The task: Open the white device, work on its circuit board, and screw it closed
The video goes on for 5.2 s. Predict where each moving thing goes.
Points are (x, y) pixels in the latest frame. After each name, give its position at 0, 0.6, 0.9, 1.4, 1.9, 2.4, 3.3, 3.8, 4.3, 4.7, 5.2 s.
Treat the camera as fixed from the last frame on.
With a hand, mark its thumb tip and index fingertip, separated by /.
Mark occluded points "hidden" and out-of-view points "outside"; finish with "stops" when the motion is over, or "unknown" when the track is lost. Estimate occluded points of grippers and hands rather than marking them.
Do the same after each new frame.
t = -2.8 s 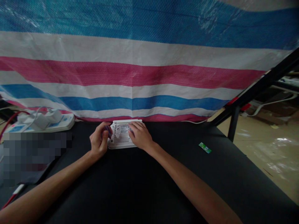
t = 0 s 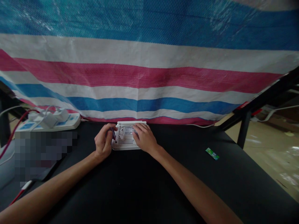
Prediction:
left hand: (110, 131)/(115, 125) (111, 131)/(115, 125) (111, 131)/(116, 125) (111, 131)/(115, 125) (113, 131)/(115, 125) (116, 129)/(116, 124) (113, 131)/(114, 124) (114, 131)/(114, 125) (117, 129)/(114, 122) (116, 129)/(116, 123) (115, 131)/(117, 124)

